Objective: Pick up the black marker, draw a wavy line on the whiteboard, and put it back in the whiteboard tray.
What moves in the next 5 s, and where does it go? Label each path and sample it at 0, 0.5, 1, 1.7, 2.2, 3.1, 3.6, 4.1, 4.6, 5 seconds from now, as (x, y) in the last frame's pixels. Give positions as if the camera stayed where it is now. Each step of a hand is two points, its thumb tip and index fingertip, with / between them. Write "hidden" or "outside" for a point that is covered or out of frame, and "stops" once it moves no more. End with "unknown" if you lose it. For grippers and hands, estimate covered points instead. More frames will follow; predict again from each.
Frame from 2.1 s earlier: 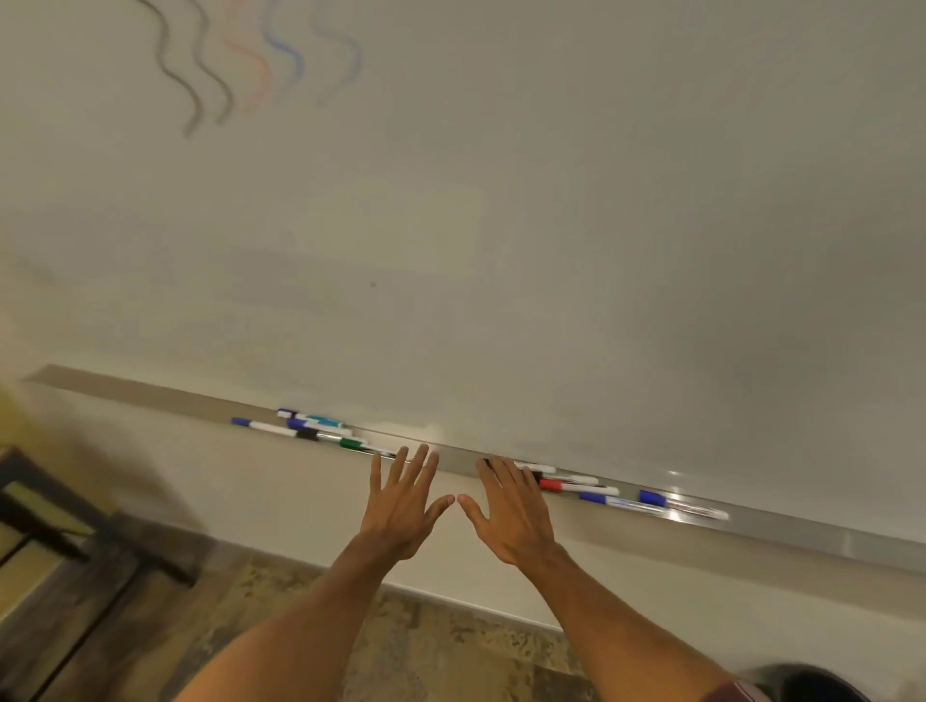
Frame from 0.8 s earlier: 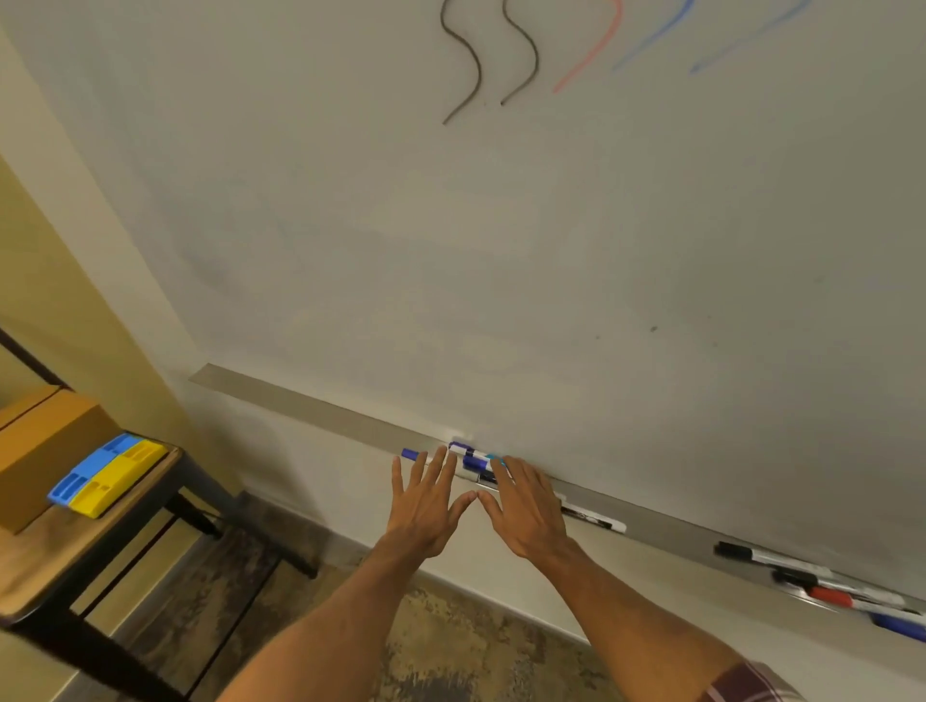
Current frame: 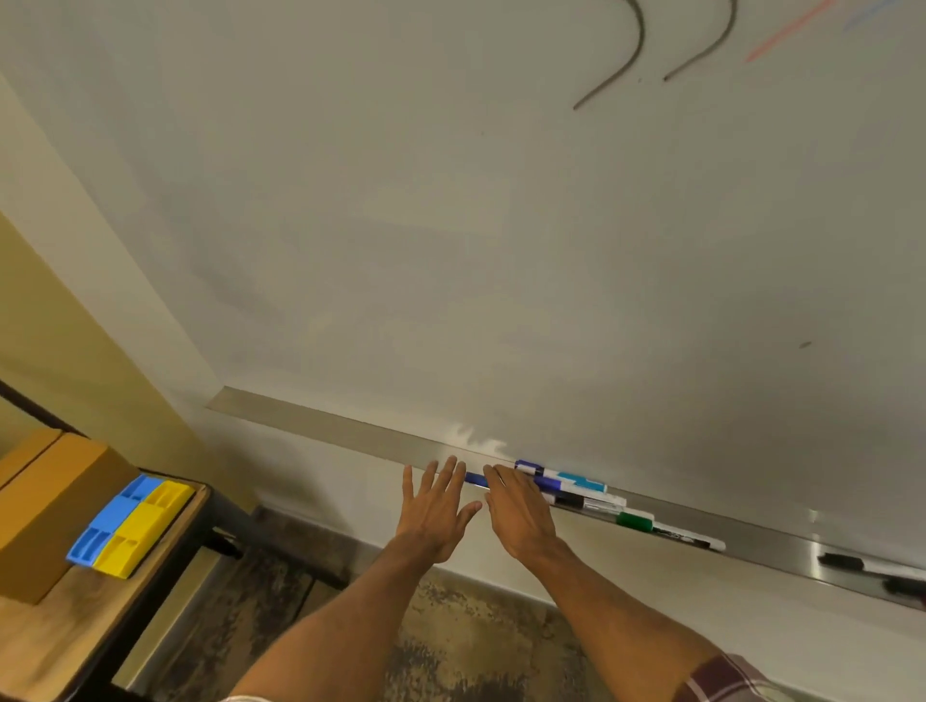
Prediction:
white green-tipped marker with blue cap: (506, 488) (507, 488) (482, 470) (510, 421) (543, 184) outside outside (535, 92) (527, 153) (500, 158)
left hand: (479, 498)/(460, 458) (451, 495)/(444, 456) (429, 467)/(437, 456) (443, 418)/(446, 390) (458, 191)/(455, 120) outside outside outside outside (436, 151)/(441, 72)
right hand: (488, 496)/(488, 460) (489, 486)/(487, 461) (447, 465)/(452, 447) (453, 404)/(476, 375) (527, 183)/(531, 145) outside outside (516, 37)/(530, 23) (502, 96)/(520, 101) (508, 165)/(487, 106)

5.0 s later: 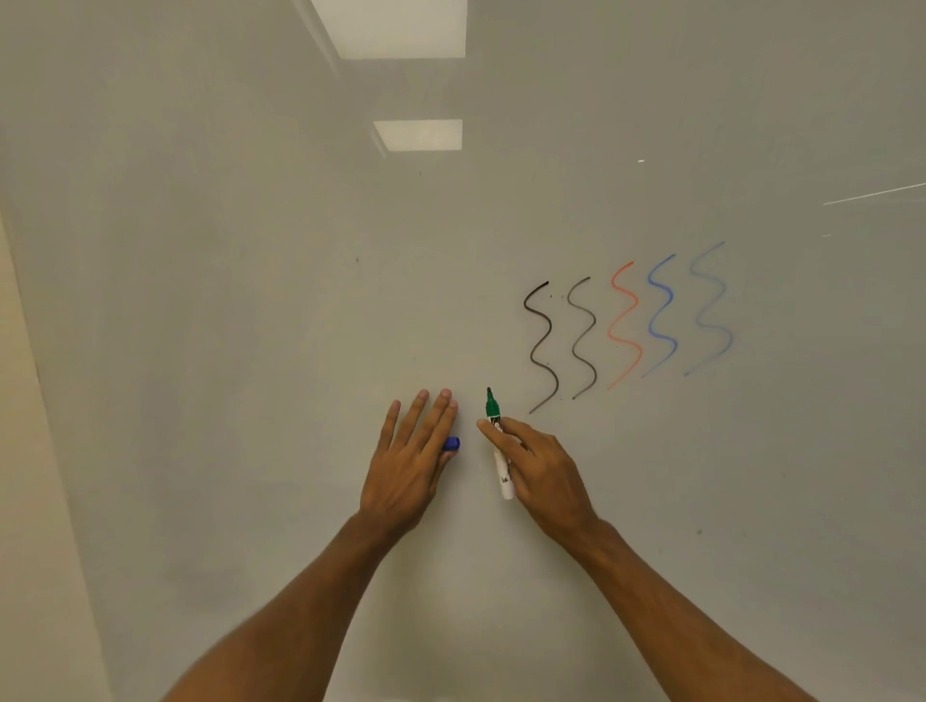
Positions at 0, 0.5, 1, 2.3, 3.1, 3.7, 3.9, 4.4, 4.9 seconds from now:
white green-tipped marker with blue cap: (499, 447) (527, 517) (597, 555) outside outside outside outside outside hidden
left hand: (451, 445)/(447, 401) (467, 505)/(468, 465) (549, 542)/(549, 497) outside outside outside outside outside outside
right hand: (507, 451)/(486, 420) (526, 529)/(513, 497) (601, 566)/(584, 538) outside outside outside outside outside outside

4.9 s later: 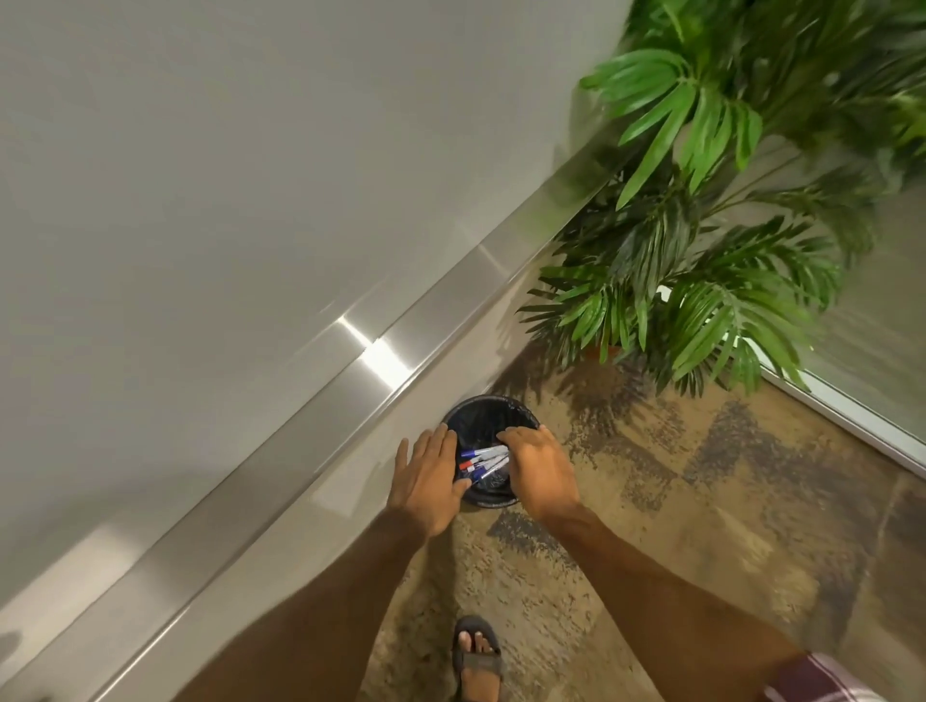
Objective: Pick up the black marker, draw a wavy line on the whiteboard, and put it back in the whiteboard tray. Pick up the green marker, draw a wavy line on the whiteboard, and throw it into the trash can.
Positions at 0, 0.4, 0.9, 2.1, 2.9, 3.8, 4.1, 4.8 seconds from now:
left hand: (468, 469)/(450, 420) (461, 499)/(444, 434) outside/(268, 625) unknown
right hand: (519, 465)/(502, 437) (467, 496)/(483, 447) outside/(386, 636) unknown

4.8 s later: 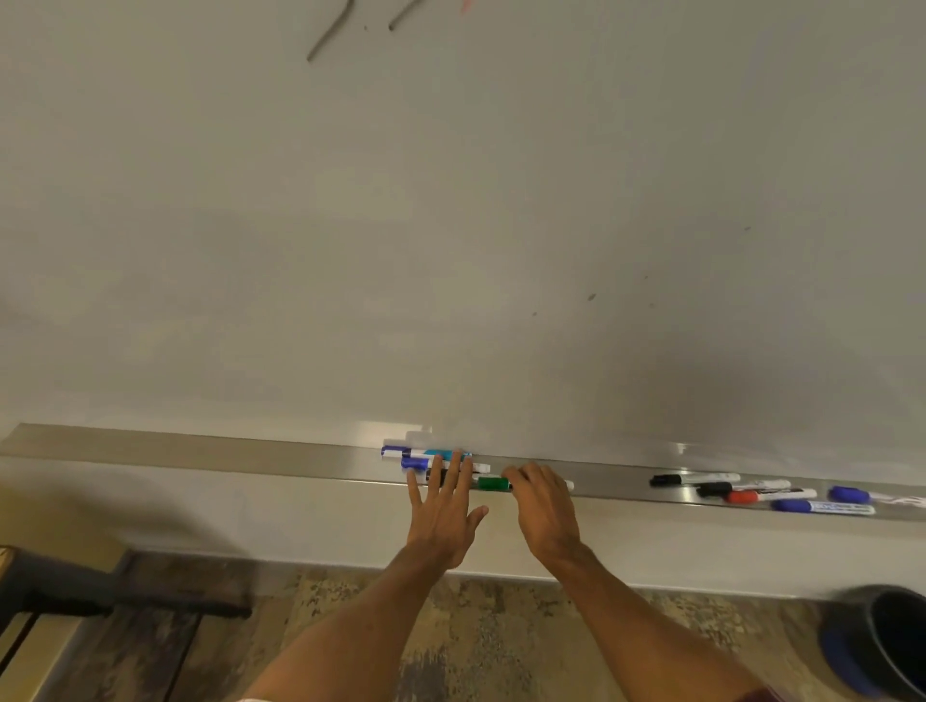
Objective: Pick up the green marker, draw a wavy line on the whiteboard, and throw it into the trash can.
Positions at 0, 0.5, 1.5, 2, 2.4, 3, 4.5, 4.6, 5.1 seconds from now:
green marker with green cap and printed barrel: (522, 485) (492, 486) (468, 426) (302, 194) outside outside (215, 140) (259, 201) (340, 323)
left hand: (493, 494)/(466, 455) (444, 487)/(459, 452) (408, 434)/(391, 370) (262, 185)/(214, 71) outside outside (171, 168)/(153, 72) (185, 201)/(172, 113) (296, 306)/(288, 227)
right hand: (513, 498)/(503, 466) (459, 493)/(453, 465) (448, 428)/(441, 403) (288, 198)/(291, 184) outside outside (205, 169)/(215, 130) (254, 225)/(248, 200) (343, 339)/(317, 302)

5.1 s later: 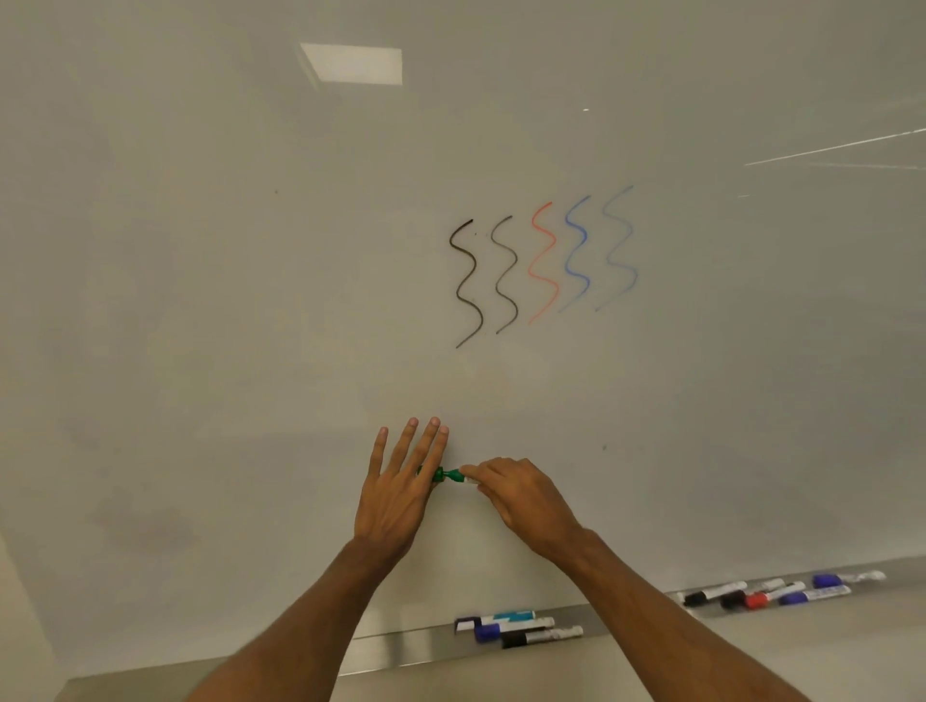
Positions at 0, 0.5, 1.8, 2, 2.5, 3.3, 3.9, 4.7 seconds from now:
green marker with green cap and printed barrel: (477, 481) (639, 549) outside outside outside outside hidden hidden
left hand: (429, 480)/(435, 428) (576, 563)/(596, 516) outside outside outside outside outside outside
right hand: (478, 492)/(463, 470) (645, 554)/(628, 533) outside outside outside outside outside outside

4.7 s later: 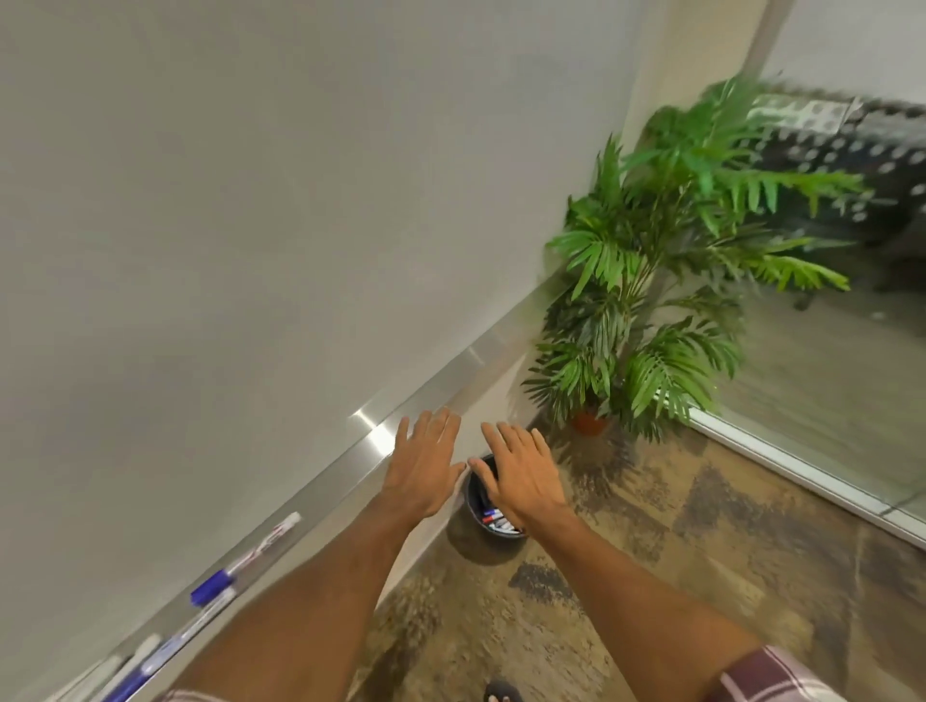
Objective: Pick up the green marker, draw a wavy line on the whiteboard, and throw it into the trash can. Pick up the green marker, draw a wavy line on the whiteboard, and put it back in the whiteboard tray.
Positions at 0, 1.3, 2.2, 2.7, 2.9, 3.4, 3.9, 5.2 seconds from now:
left hand: (469, 456)/(456, 409) outside unknown
right hand: (473, 454)/(487, 425) outside unknown

